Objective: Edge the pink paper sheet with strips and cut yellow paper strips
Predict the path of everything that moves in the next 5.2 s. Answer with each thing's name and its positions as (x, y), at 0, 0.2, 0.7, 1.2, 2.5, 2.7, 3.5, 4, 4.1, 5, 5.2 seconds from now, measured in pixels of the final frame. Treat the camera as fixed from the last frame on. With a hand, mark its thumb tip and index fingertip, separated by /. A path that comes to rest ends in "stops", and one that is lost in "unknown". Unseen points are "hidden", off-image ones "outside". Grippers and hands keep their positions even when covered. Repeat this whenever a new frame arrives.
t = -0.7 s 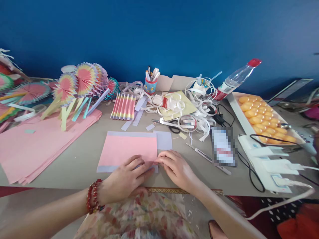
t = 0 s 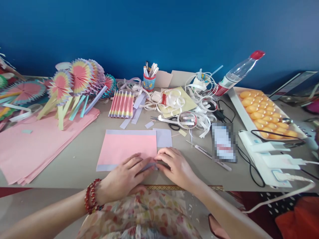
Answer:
left hand: (146, 187)/(154, 167) (148, 191)/(155, 167) (148, 191)/(154, 167) (147, 191)/(154, 167) (148, 193)/(153, 167) (148, 193)/(153, 166) (148, 192)/(154, 167) (147, 193)/(153, 167) (146, 191)/(154, 167) (148, 188)/(154, 169) (149, 186)/(156, 171)
right hand: (158, 163)/(156, 161) (159, 163)/(156, 161) (160, 164)/(156, 160) (159, 163)/(156, 160) (159, 174)/(156, 159) (158, 165)/(157, 159) (159, 164)/(157, 158) (161, 155)/(158, 157) (159, 157)/(157, 157) (166, 158)/(163, 158) (166, 158)/(164, 158)

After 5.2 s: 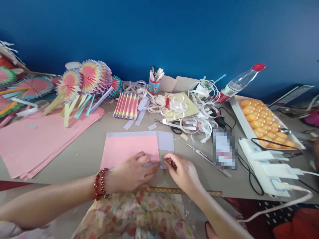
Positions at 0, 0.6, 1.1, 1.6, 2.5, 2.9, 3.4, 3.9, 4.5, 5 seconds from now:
pink sheet with lavender edge strips: (131, 151) (131, 151) (131, 151) (121, 156) (114, 144) (117, 144) stops
pleated pink and yellow striped paper: (127, 106) (127, 106) (127, 106) (127, 106) (127, 106) (127, 106) (128, 106) (130, 105) (126, 104) (121, 102)
lavender paper square: (165, 141) (165, 141) (165, 141) (166, 135) (157, 131) stops
small lavender strip offcut: (163, 165) (164, 166) (193, 135) hidden hidden hidden hidden hidden hidden hidden
left hand: (151, 188)/(157, 174) (151, 193)/(152, 174) (147, 193)/(155, 173) (116, 172)/(129, 164) (124, 154)/(131, 139) (120, 128)/(126, 114) (115, 106)/(116, 95) (120, 105)/(122, 94) unknown
right hand: (168, 161)/(165, 161) (172, 163)/(168, 164) (201, 136)/(196, 133) (169, 151)/(163, 143) (156, 145)/(154, 132) (159, 144)/(157, 133) (163, 140)/(160, 132) (163, 141)/(158, 137) (163, 141)/(157, 138) (159, 143)/(155, 138)

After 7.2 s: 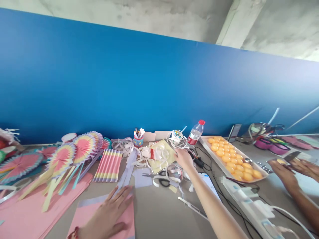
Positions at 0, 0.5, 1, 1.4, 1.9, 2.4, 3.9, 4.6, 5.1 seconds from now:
pink sheet with lavender edge strips: (103, 218) (104, 215) (104, 214) (104, 215) (102, 217) (97, 211) (91, 216) stops
yellow paper sheet: (161, 156) (161, 155) (161, 155) (162, 153) (165, 149) (166, 159) (147, 227) (150, 222) (150, 225)
left hand: (124, 223)/(136, 199) (120, 221)/(134, 200) (121, 220)/(134, 199) (121, 222)/(134, 199) (120, 214)/(130, 194) (111, 203)/(124, 189) outside outside outside

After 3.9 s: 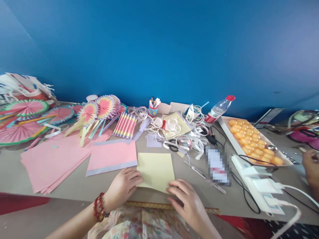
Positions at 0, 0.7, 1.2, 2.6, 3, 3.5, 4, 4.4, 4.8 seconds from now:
yellow paper sheet: (155, 171) (158, 169) (158, 171) (158, 170) (157, 170) (157, 170) (157, 163) (151, 162) (144, 165)
left hand: (136, 181)/(143, 183) (140, 180)/(139, 183) (139, 181)/(136, 185) (136, 183)/(138, 184) (153, 228)/(160, 199) (153, 226)/(158, 197) (151, 219)/(154, 182) (134, 181)/(138, 162) (116, 168)/(122, 161)
right hand: (172, 196)/(168, 192) (173, 184)/(171, 185) (173, 186)/(170, 186) (166, 183)/(169, 191) (167, 184)/(168, 190) (167, 184)/(168, 190) (165, 174)/(166, 179) (160, 177)/(162, 182) (166, 166)/(165, 169)

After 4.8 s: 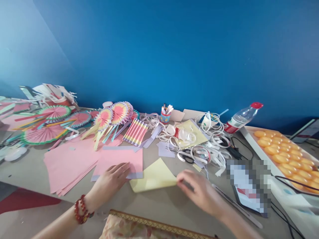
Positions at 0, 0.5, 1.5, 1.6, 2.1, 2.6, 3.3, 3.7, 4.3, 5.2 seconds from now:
pink sheet with lavender edge strips: (120, 162) (93, 132) (107, 147) stops
yellow paper sheet: (156, 177) (181, 128) (154, 159) stops
left hand: (127, 176)/(133, 169) (66, 141)/(68, 135) (143, 173)/(142, 177) (143, 171)/(142, 175) (145, 176)/(150, 170) (155, 218)/(158, 179) (156, 219)/(158, 179) (155, 218)/(157, 181) (156, 216)/(156, 182) (155, 214)/(157, 182)
right hand: (182, 180)/(180, 184) (202, 134)/(203, 136) (162, 175)/(162, 178) (162, 172)/(163, 176) (163, 170)/(161, 171) (164, 170)/(164, 173) stops

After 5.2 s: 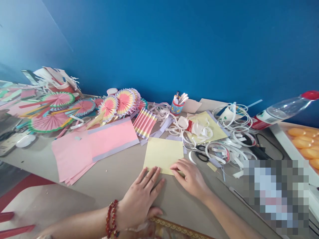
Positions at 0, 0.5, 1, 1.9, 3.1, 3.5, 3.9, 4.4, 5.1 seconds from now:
left hand: (163, 213)/(165, 180) (162, 212)/(165, 180) (162, 211)/(167, 181) (163, 216)/(167, 182) (154, 196)/(157, 171) (151, 172)/(154, 166) (153, 170)/(152, 171) (148, 170)/(148, 173) (163, 193)/(165, 172)
right hand: (175, 169)/(174, 173) (175, 169)/(173, 171) (176, 169)/(174, 170) (177, 179)/(168, 173) (179, 182)/(172, 175) (177, 177)/(172, 173) (174, 172)/(173, 175) (174, 175)/(175, 179) (173, 170)/(176, 175)

